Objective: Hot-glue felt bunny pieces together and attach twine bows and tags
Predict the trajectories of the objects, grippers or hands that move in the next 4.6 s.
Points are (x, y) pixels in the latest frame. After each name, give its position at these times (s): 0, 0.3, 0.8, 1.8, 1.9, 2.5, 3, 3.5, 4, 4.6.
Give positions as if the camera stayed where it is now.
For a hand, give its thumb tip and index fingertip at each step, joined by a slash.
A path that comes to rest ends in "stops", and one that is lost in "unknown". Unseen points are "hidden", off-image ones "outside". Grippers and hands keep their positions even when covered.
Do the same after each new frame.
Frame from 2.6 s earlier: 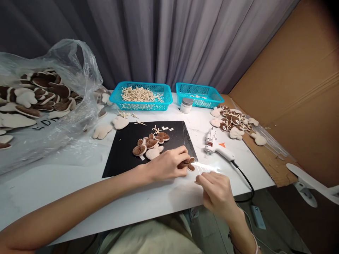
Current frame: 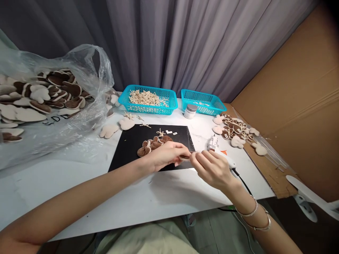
brown and cream felt bunny: (185, 157) (186, 160) (186, 161) (186, 151) (185, 152) (185, 156) (184, 157) (182, 157) (178, 145) (180, 139)
left hand: (191, 154)/(189, 156) (189, 161)/(188, 158) (190, 158)/(186, 154) (188, 150)/(191, 149) (188, 150)/(191, 150) (190, 151)/(188, 150) (191, 156)/(188, 151) (186, 157)/(183, 150) (183, 144)/(177, 142) (183, 136)/(179, 136)
right hand: (196, 160)/(192, 160) (199, 154)/(191, 159) (198, 154)/(191, 159) (194, 156)/(192, 156) (193, 154)/(191, 155) (199, 150)/(189, 155) (200, 153)/(191, 157) (190, 143)/(181, 141) (185, 139)/(188, 146) (186, 142)/(183, 145)

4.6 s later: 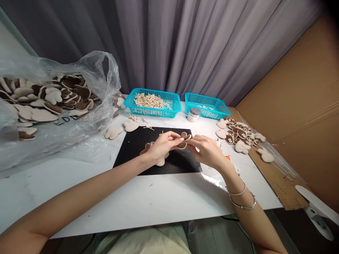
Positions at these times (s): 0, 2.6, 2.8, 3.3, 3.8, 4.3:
brown and cream felt bunny: (183, 141) (168, 143) stops
brown and cream felt bunny: (114, 132) (123, 129) (167, 179) (185, 172) stops
left hand: (185, 139)/(182, 139) (129, 138)/(135, 134) (164, 179)/(165, 180) (183, 165)/(185, 165) (185, 170)/(185, 170) (184, 174)/(182, 172)
right hand: (189, 145)/(186, 148) (239, 159)/(229, 159) (206, 173)/(195, 173) (195, 169)/(187, 167) (193, 170)/(184, 168) (192, 172)/(183, 171)

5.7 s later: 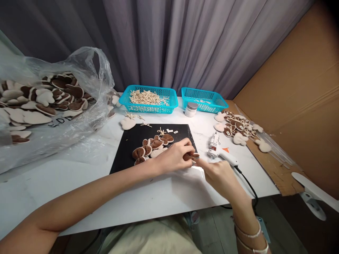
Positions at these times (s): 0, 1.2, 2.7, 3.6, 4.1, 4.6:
brown and cream felt bunny: (190, 156) (189, 145) (188, 144) (189, 148) (189, 140) (187, 143)
left hand: (192, 161)/(193, 161) (193, 149)/(192, 147) (194, 152)/(191, 148) (192, 147)/(191, 151) (189, 139)/(191, 143) (191, 140)/(188, 145)
right hand: (209, 166)/(197, 166) (205, 162)/(197, 166) (202, 142)/(194, 147) (200, 147)/(196, 153) (200, 149)/(196, 154) (196, 144)/(192, 146)

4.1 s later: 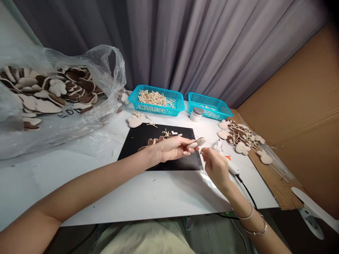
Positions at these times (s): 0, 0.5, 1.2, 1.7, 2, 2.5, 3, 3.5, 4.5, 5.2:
brown and cream felt bunny: (195, 143) (193, 146) (190, 150) (187, 137) (187, 138) (188, 136) stops
left hand: (196, 142)/(197, 146) (198, 143)/(194, 147) (192, 149)/(192, 151) (190, 135)/(189, 137) (193, 131)/(189, 138) (187, 126)/(186, 134) (188, 127)/(187, 133) (190, 131)/(188, 125) (186, 127)/(184, 135) (187, 128)/(187, 133)
right hand: (206, 153)/(201, 157) (202, 147)/(198, 150) (192, 140)/(190, 142) (195, 139)/(193, 144) (196, 141)/(189, 140) (193, 136)/(185, 136) (191, 137)/(188, 134) (191, 135)/(191, 137) (192, 135)/(188, 136) (194, 134)/(190, 131)

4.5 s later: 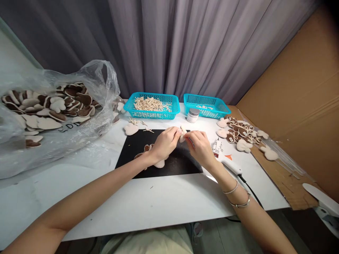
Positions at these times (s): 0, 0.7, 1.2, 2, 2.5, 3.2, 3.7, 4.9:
brown and cream felt bunny: (182, 135) (183, 137) (183, 138) (183, 139) (182, 138) (180, 141) (175, 148) (211, 193)
left hand: (181, 131)/(179, 139) (182, 132)/(183, 137) (182, 131)/(182, 137) (181, 133)/(182, 139) (185, 135)/(185, 138) (181, 140)/(182, 144) (175, 148)/(177, 149) (194, 190)/(214, 190)
right hand: (187, 138)/(183, 140) (189, 137)/(186, 135) (188, 138)/(183, 137) (188, 138)/(185, 140) (187, 138)/(185, 138) (185, 140)/(184, 137) (179, 146)/(179, 134) (160, 125)/(163, 131)

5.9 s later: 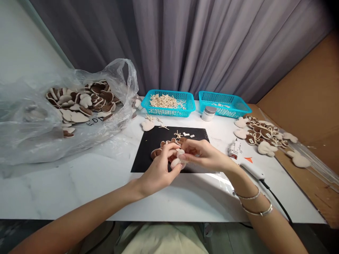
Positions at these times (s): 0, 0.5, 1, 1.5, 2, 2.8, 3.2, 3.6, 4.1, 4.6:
brown and cream felt bunny: (179, 160) (180, 155) (178, 157) (177, 155) (174, 153) stops
left hand: (183, 164)/(181, 149) (185, 161)/(186, 157) (183, 160)/(182, 164) (182, 157)/(181, 160) (182, 154)/(181, 149) (182, 155)/(179, 153) (183, 157)/(180, 155) (183, 156)/(181, 153) stops
right hand: (181, 156)/(182, 158) (185, 149)/(184, 152) (182, 154)/(183, 157) (186, 146)/(184, 145) (183, 148)/(181, 152) (183, 149)/(178, 152) (181, 151)/(180, 155) (183, 149)/(183, 153) (183, 150)/(180, 152) (183, 150)/(184, 153)

